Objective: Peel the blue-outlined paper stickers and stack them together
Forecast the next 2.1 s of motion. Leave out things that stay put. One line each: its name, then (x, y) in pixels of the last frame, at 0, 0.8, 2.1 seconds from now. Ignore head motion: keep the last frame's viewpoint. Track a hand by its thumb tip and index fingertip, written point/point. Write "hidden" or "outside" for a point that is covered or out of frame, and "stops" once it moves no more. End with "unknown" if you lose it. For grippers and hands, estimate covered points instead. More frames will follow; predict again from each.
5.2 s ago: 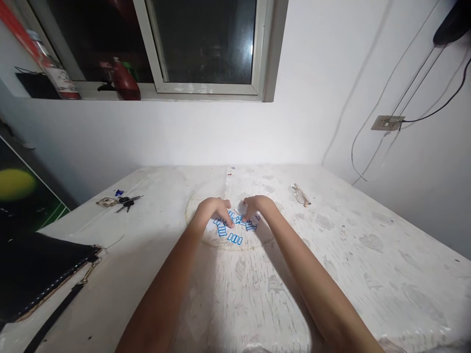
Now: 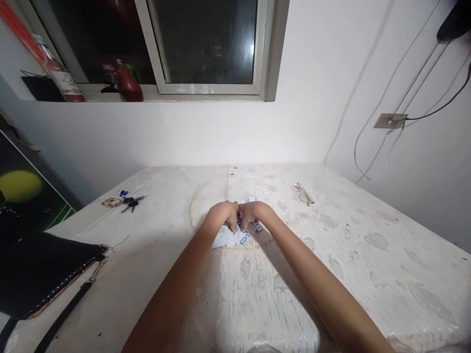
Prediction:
left hand: (237, 234)/(240, 212) (239, 229)/(238, 210) (237, 205)/(235, 207)
right hand: (242, 232)/(235, 215) (237, 218)/(237, 213) (240, 205)/(236, 206)

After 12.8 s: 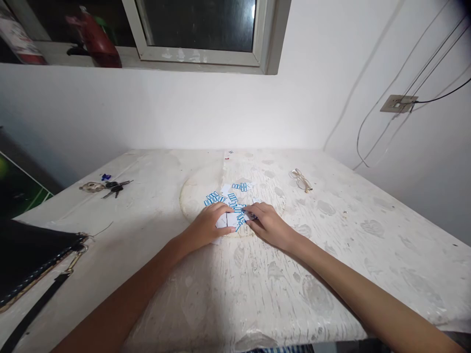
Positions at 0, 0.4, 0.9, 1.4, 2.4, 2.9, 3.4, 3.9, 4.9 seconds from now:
small stack of blue-outlined stickers: hidden hidden (250, 215) (242, 216) (244, 225) (243, 223) (238, 220) (237, 225) (250, 241)
left hand: (235, 228)/(235, 214) (227, 220)/(233, 218) (241, 217)/(240, 212) (247, 219)/(246, 224) (245, 227)/(250, 223) (241, 223)/(242, 213) (238, 214)/(235, 218) (237, 212)/(228, 227) (251, 238)/(251, 253)
right hand: (249, 221)/(242, 211) (256, 216)/(247, 209) (251, 211)/(255, 207) (244, 224)/(245, 217) (241, 241)/(251, 233) (259, 209)/(255, 199) (271, 223)/(250, 211) (270, 225)/(253, 222) (248, 238)/(246, 234)

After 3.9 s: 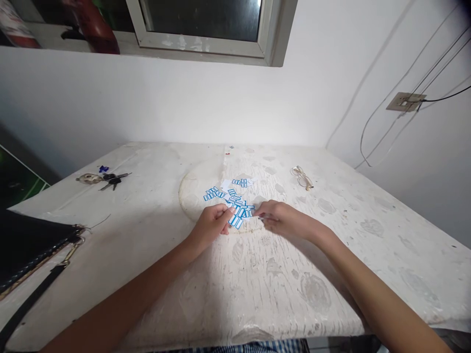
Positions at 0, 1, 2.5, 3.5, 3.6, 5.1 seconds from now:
small stack of blue-outlined stickers: (236, 221) (249, 237) (247, 222) (248, 216) stops
left hand: (237, 208)/(227, 222) (251, 234)/(250, 249) (242, 211)/(248, 224) (244, 214)/(237, 226) (246, 216)/(239, 227) (245, 221)/(245, 207)
right hand: (270, 221)/(253, 218) (247, 234)/(245, 230) (250, 224)/(247, 218) (251, 218)/(250, 204) (251, 219)/(248, 208) (250, 221)/(245, 212)

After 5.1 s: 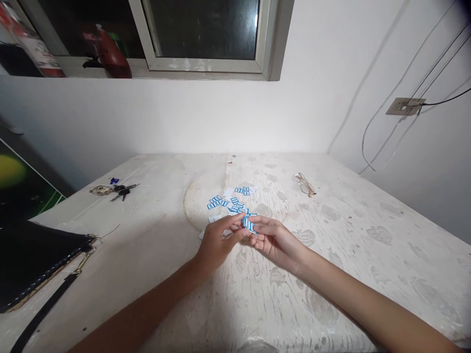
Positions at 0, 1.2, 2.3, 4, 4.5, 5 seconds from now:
small stack of blue-outlined stickers: (249, 225) (249, 228) (223, 204) (250, 227) stops
left hand: (247, 230)/(248, 215) (250, 231)/(253, 220) (228, 206)/(226, 214) (256, 234)/(251, 228) (248, 230)/(250, 230) (244, 222)/(247, 231)

